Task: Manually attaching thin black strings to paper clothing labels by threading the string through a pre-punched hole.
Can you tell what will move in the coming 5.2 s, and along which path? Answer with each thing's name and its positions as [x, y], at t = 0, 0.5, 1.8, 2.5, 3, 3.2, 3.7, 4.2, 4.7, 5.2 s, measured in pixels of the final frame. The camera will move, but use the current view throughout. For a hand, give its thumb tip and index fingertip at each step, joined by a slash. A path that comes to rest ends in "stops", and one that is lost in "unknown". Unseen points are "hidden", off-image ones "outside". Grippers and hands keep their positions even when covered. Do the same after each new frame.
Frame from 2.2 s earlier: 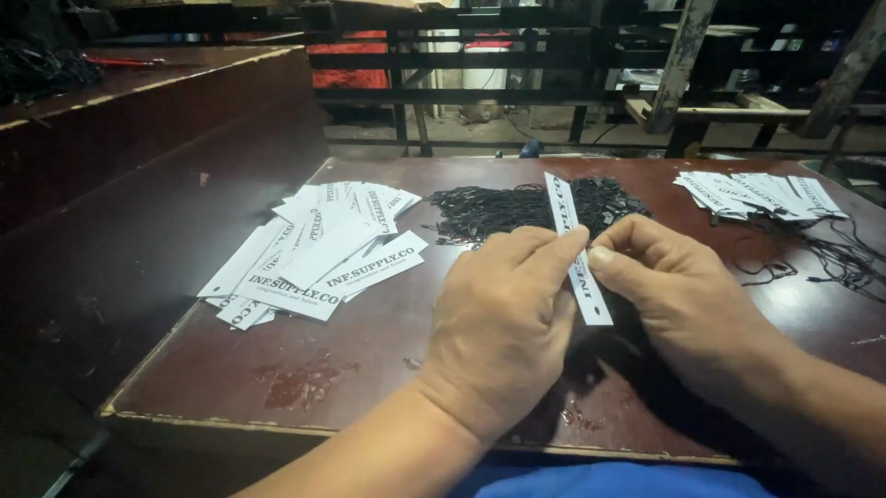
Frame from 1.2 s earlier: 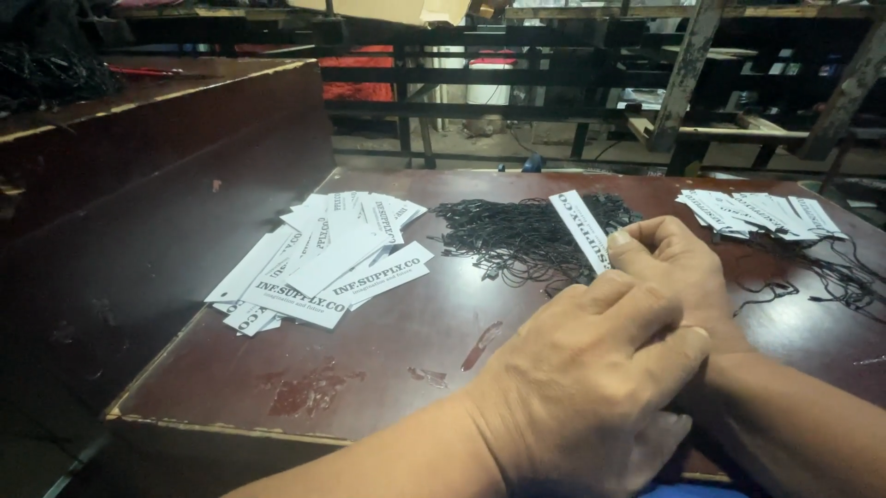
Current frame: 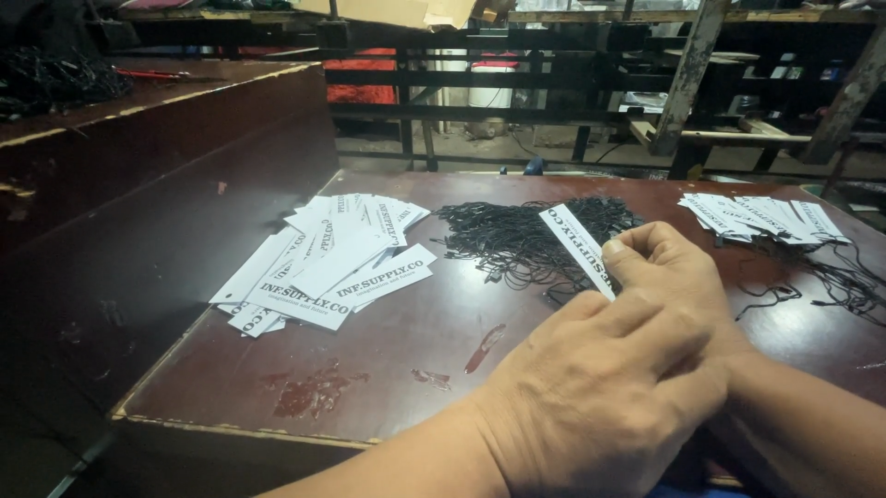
white INF.SUPPLY.CO paper label: [583, 252] [589, 254] [601, 293] [531, 251] [553, 272] [556, 278] [545, 297] [538, 311] [538, 315] [540, 318]
left hand: [705, 391]/[702, 383] [584, 293]/[568, 281] [576, 271]/[566, 292] [511, 275]/[524, 266] [541, 304]/[561, 283] [545, 310]/[561, 294] [542, 295]/[579, 280] [544, 271]/[563, 292] [541, 290]/[572, 282] [555, 291]/[570, 290]
right hand: [607, 246]/[613, 258] [612, 237]/[613, 252] [594, 251]/[603, 265] [582, 259]/[587, 272] [565, 280]/[563, 288] [565, 271]/[571, 289] [570, 272]/[568, 286] [555, 294]/[556, 308] [554, 299]/[553, 311] [555, 288]/[559, 296]

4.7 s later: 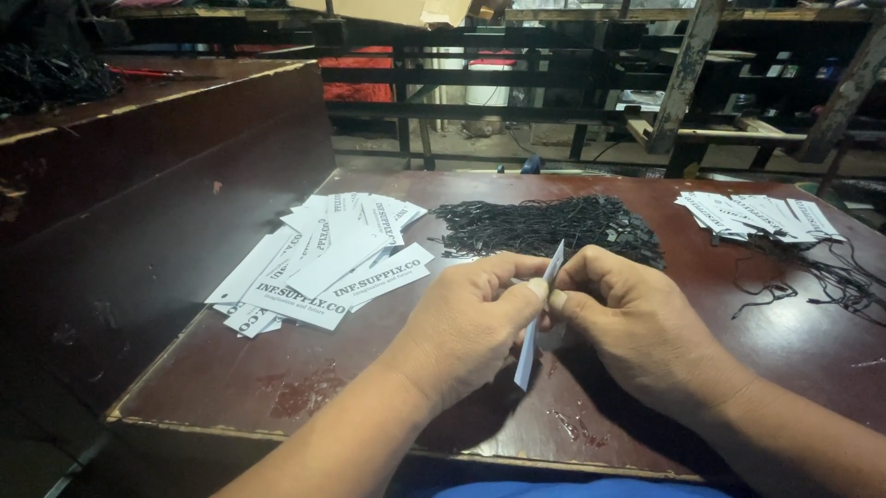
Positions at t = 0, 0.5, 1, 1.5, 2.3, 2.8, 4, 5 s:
left hand: [540, 290]/[571, 281] [554, 291]/[569, 289] [551, 291]/[570, 291] [544, 291]/[569, 300] [546, 292]/[561, 303] [537, 281]/[566, 279] [541, 289]/[568, 283] [544, 288]/[567, 293]
right hand: [552, 298]/[552, 310] [553, 287]/[557, 295] [564, 278]/[563, 283] [562, 273]/[564, 287] [559, 287]/[559, 298] [546, 298]/[551, 307] [559, 292]/[555, 300] [548, 296]/[551, 303]

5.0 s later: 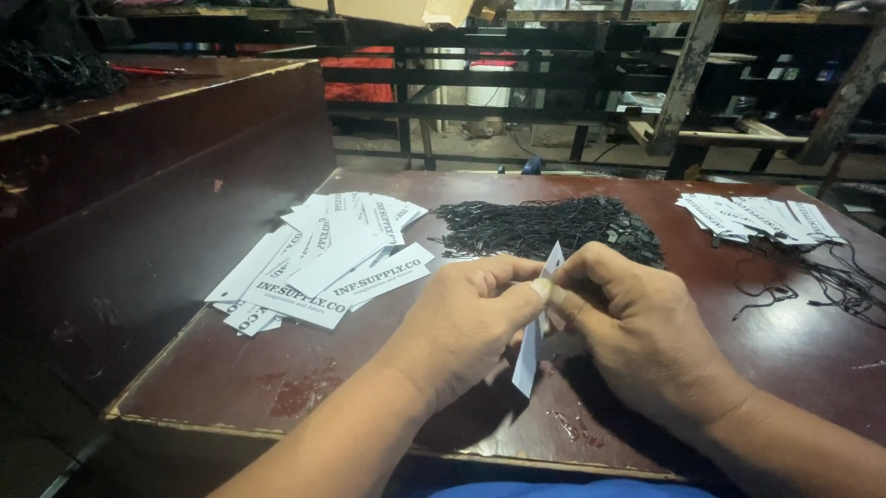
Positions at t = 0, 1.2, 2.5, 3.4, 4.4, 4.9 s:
white INF.SUPPLY.CO paper label: [534, 322] [537, 327] [529, 324] [521, 340] [519, 346] [520, 335]
left hand: [545, 288]/[569, 293] [550, 294]/[569, 301] [520, 298]/[541, 221] [541, 291]/[529, 325] [540, 293]/[536, 331] [540, 307]/[529, 220]
right hand: [549, 296]/[552, 303] [557, 290]/[557, 295] [551, 293]/[556, 309] [544, 309]/[548, 314] [540, 315]/[545, 315] [557, 291]/[558, 304]

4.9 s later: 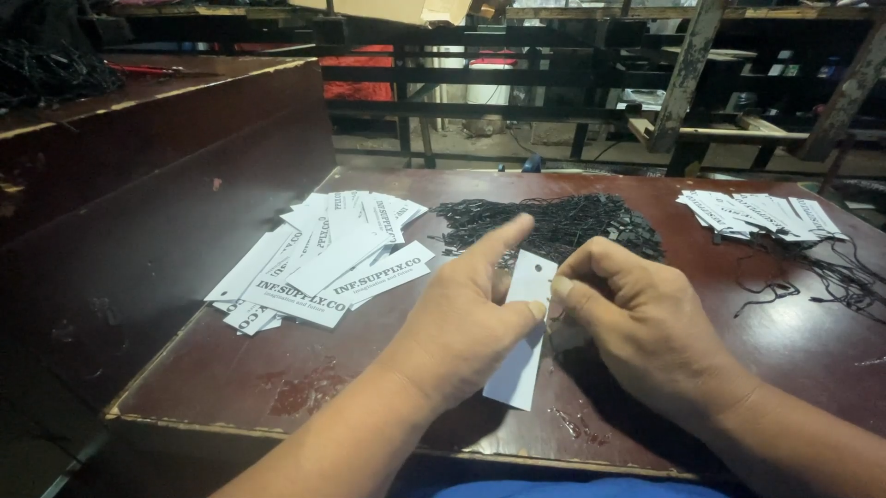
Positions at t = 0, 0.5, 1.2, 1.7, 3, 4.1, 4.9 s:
white INF.SUPPLY.CO paper label: [521, 332] [541, 341] [531, 332] [533, 335] [595, 353] [606, 259] [664, 216]
thin black string: [551, 336] [553, 341] [555, 347] hidden [517, 345] [517, 345] [594, 261]
left hand: [541, 303]/[530, 217] [529, 285]/[552, 239] [546, 288]/[552, 283] [553, 289]/[561, 292] [537, 286]/[532, 304] [524, 275]/[514, 299] [475, 255]/[458, 259]
right hand: [558, 288]/[559, 301] [554, 298]/[560, 308] [548, 291]/[548, 301] [565, 272]/[567, 291] [528, 320]/[535, 312] [550, 295]/[526, 321] [600, 241]/[590, 268]

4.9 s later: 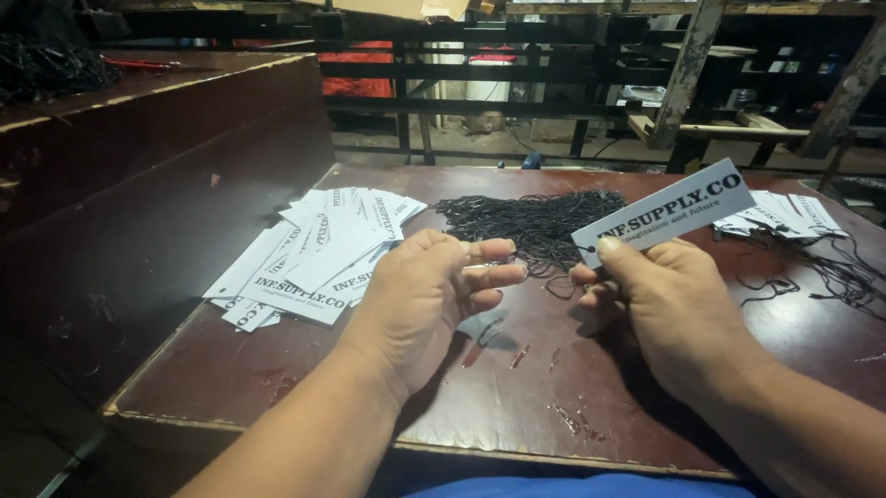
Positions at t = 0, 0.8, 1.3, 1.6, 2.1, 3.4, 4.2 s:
white INF.SUPPLY.CO paper label: [664, 213] [696, 193] [725, 191] [719, 197] [684, 185] [690, 189] [754, 188]
thin black string: [594, 259] [626, 250] [650, 248] [650, 251] hidden hidden [703, 289]
left hand: [474, 252]/[457, 256] [528, 295]/[531, 301] [495, 300]/[492, 326] [486, 303]/[485, 326] [471, 289]/[483, 306] [545, 310]/[542, 328] [532, 303]/[536, 321]
right hand: [600, 238]/[590, 266] [640, 219]/[625, 240] [675, 218]/[654, 233] [655, 236]/[662, 238] [634, 231]/[623, 241] [643, 229]/[633, 236] [752, 228]/[776, 208]

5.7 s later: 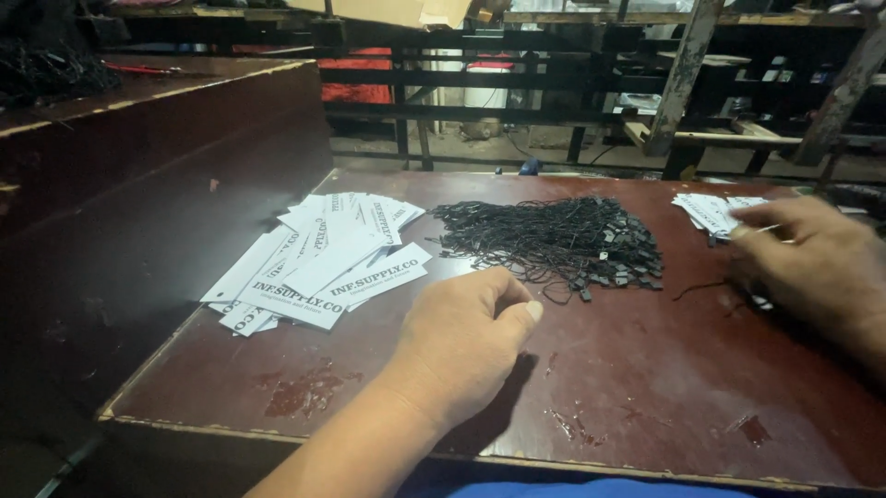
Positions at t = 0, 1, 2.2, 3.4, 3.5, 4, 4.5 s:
right hand: [739, 231]/[736, 217] [734, 261]/[734, 266] [618, 303]/[603, 281] [606, 279]/[615, 274] [606, 280]/[622, 278] [625, 270]/[613, 254] [624, 274]/[615, 264]

